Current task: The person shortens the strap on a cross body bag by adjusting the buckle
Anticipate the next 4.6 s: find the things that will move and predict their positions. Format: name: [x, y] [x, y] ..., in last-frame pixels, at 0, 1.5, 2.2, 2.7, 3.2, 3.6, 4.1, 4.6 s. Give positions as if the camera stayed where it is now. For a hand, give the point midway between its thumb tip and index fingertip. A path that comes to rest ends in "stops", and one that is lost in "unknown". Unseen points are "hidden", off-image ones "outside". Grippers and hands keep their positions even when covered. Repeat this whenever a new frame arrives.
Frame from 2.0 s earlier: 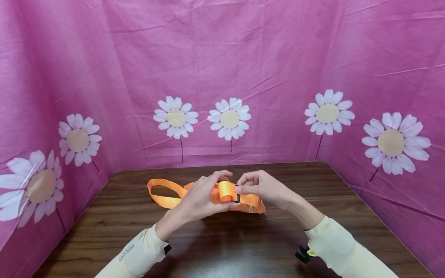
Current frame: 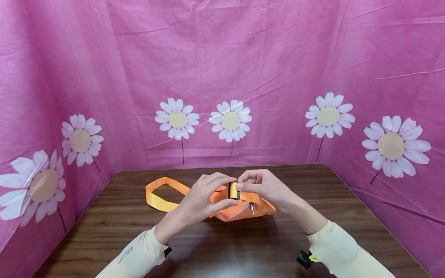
orange cross body bag: [236, 205] [234, 205] [233, 201] [232, 201] [233, 202] [232, 202] [230, 202] [237, 194]
left hand: [240, 194] [239, 196] [231, 188] [234, 192] [237, 196] [239, 199] [241, 196] [236, 192]
right hand: [242, 189] [243, 193] [248, 187] [246, 188] [243, 190] [246, 189] [243, 189] [255, 175]

